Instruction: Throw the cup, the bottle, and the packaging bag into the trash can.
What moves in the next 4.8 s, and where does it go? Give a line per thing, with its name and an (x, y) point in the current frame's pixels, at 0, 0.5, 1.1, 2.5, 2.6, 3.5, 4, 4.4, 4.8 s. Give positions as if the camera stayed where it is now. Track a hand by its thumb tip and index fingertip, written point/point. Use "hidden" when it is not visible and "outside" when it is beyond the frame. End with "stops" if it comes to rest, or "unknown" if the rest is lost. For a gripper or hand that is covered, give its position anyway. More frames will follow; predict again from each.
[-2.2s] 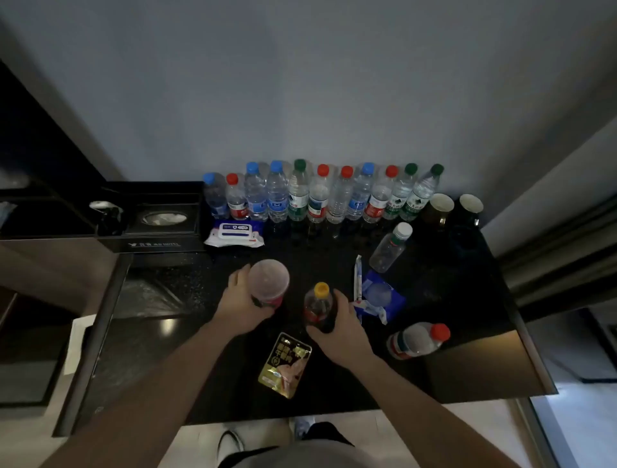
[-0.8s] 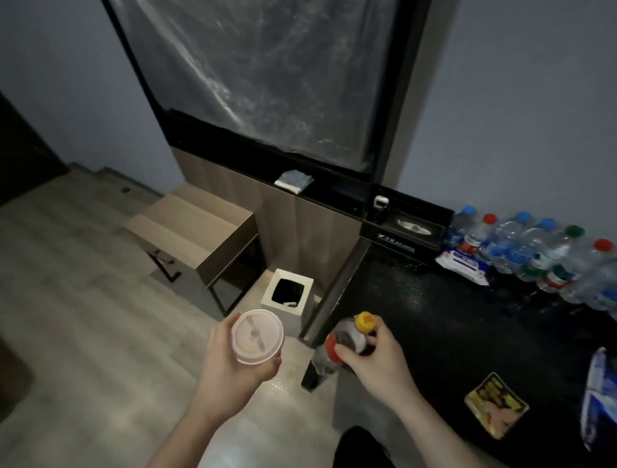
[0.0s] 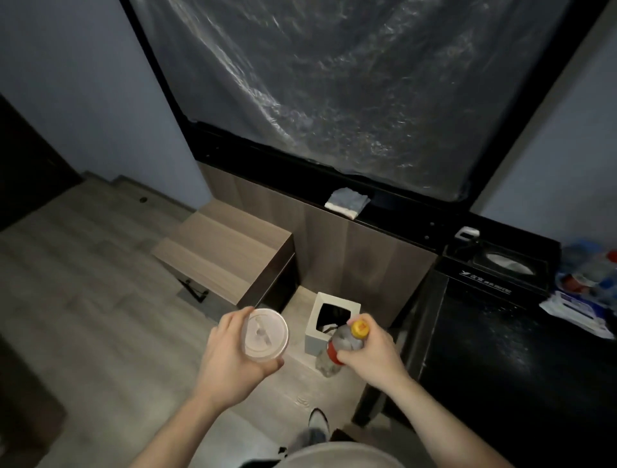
pink cup with lid: (264, 335) (279, 303) (302, 306) (333, 323) stops
yellow-capped bottle: (341, 347) (328, 310) (336, 306) hidden hidden hidden hidden hidden hidden
left hand: (284, 360)/(254, 305) (280, 300)/(272, 265) (308, 294)/(303, 274) (332, 323)/(325, 297) (327, 324)/(322, 300) (337, 326)/(356, 314) outside/(507, 457) outside outside
right hand: (338, 358)/(347, 333) (323, 309)/(338, 310) (334, 308)/(341, 308) (345, 348)/(356, 340) (343, 348)/(354, 340) (381, 378)/(412, 372) outside outside outside

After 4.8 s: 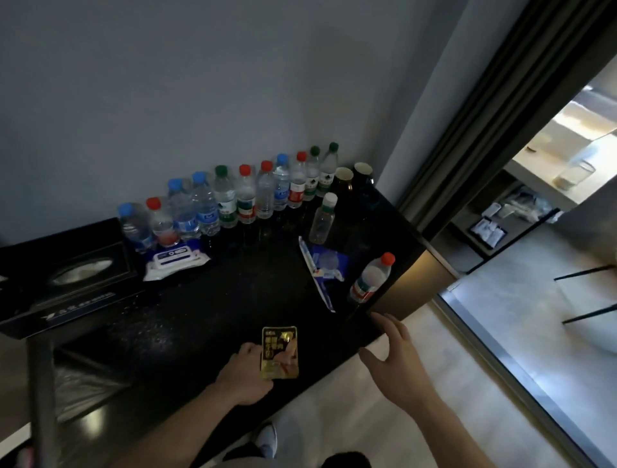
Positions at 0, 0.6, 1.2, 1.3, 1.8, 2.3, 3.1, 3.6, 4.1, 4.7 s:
yellow and black snack pouch: (280, 352) (284, 346) (291, 341) (291, 342) (291, 348) outside outside outside outside outside
red-capped water bottle: (371, 279) (372, 276) (369, 278) (367, 282) (370, 323) (288, 466) outside outside outside outside
left hand: (273, 381)/(268, 352) (299, 349)/(268, 349) (323, 331)/(308, 361) (321, 334)/(300, 363) (288, 371)/(286, 372) outside outside outside outside outside
right hand: (360, 348)/(373, 311) (382, 272)/(383, 247) (384, 267)/(377, 251) (382, 269)/(373, 255) (385, 314)/(375, 298) (303, 467)/(288, 443) outside outside outside outside

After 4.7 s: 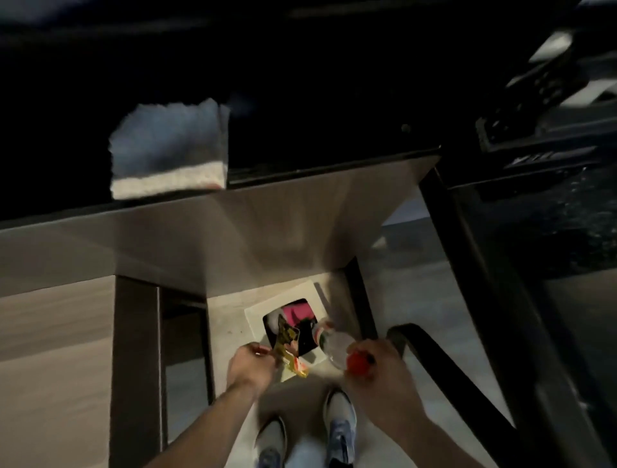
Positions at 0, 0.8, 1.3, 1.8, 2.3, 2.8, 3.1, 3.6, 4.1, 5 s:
red-capped water bottle: (339, 347) (297, 336) (277, 404) hidden hidden hidden hidden hidden hidden hidden
left hand: (276, 359)/(277, 361) (237, 370)/(238, 364) outside/(208, 450) unknown
right hand: (349, 376)/(346, 355) (292, 373)/(294, 341) outside/(335, 457) unknown

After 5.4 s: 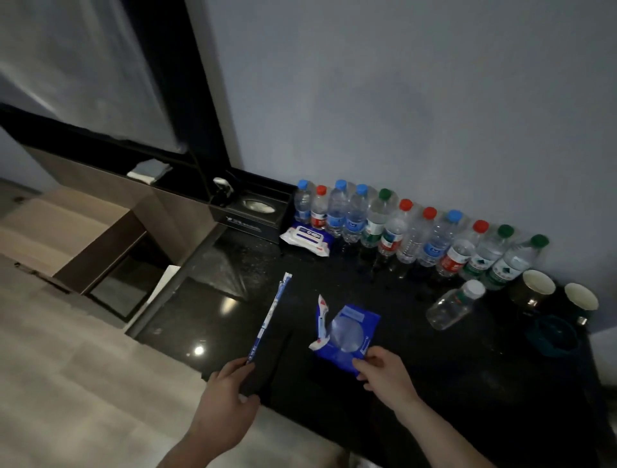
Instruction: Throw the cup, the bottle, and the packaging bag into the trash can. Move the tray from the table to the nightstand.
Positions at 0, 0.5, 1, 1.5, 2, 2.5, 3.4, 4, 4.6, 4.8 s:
long thin blue and white wrapper: (270, 317) (151, 315) (58, 285) (70, 252) (79, 257) (149, 274) hidden hidden hidden hidden
opened blue wipes packet: (347, 336) (241, 324) (164, 278) (157, 264) (148, 284) (171, 300) (184, 286) (184, 291) stops
left hand: (254, 399)/(259, 363) (97, 407)/(122, 368) (23, 339)/(42, 320) (36, 284)/(54, 272) (39, 269)/(55, 267) (120, 283)/(127, 286) (124, 270)/(138, 264) (71, 234)/(92, 226) (71, 245)/(109, 226) (79, 273)/(118, 244)
right hand: (354, 361)/(354, 360) (231, 351)/(232, 351) (154, 285)/(155, 284) (138, 261)/(141, 261) (119, 281)/(119, 279) (150, 295)/(149, 292) (160, 278)/(169, 284) (83, 248)/(107, 245) (73, 298)/(119, 294) (84, 337)/(136, 328)

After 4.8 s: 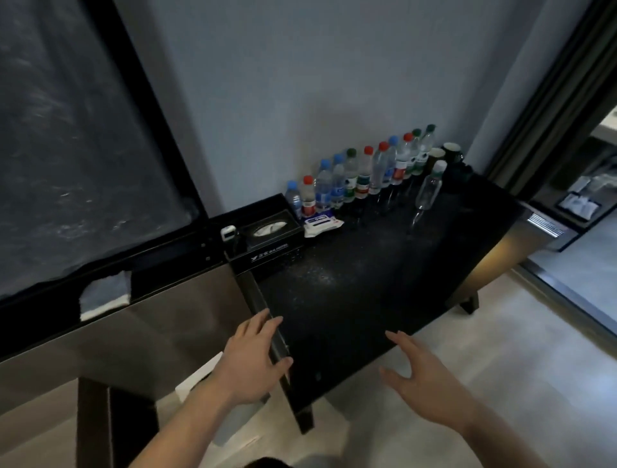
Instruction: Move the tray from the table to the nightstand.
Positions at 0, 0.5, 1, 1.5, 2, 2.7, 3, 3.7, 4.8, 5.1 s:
white-capped clear bottle: (430, 186) (430, 186) (430, 186) (432, 185) (431, 200) (385, 320) (347, 346) (241, 364) (200, 391) (210, 391)
left hand: (292, 354)/(281, 309) (342, 305)/(325, 271) (393, 230)/(376, 209) (401, 233)/(376, 225) (423, 231)/(390, 231) (408, 389)/(367, 375) (366, 457)/(321, 443) (211, 455)/(171, 445) (89, 460)/(72, 439) outside/(94, 454)
right hand: (377, 364)/(385, 326) (429, 285)/(425, 254) (463, 206)/(457, 186) (446, 179)/(436, 164) (437, 179)/(437, 176) (413, 296)/(399, 282) (371, 327)/(358, 315) (247, 359)/(241, 346) (189, 394)/(191, 382) (201, 398)/(200, 386)

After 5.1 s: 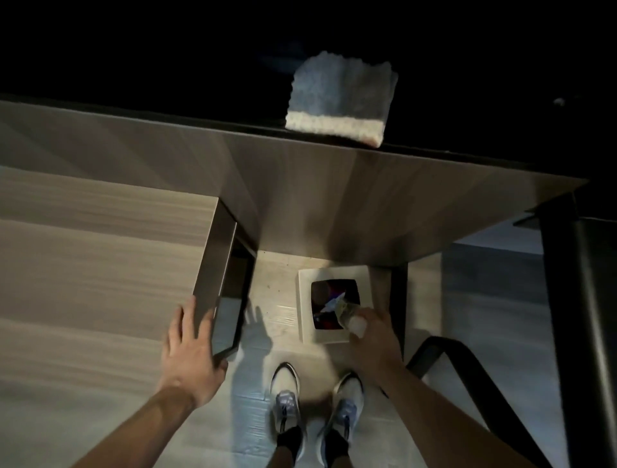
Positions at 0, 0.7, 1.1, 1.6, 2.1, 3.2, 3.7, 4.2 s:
white-capped clear bottle: (350, 317) (333, 305) (333, 305) (333, 305) (333, 305) hidden hidden hidden
left hand: (228, 360)/(209, 310) (226, 371)/(223, 317) outside/(326, 384) unknown
right hand: (353, 338)/(354, 316) (367, 375)/(376, 332) outside/(562, 454) unknown

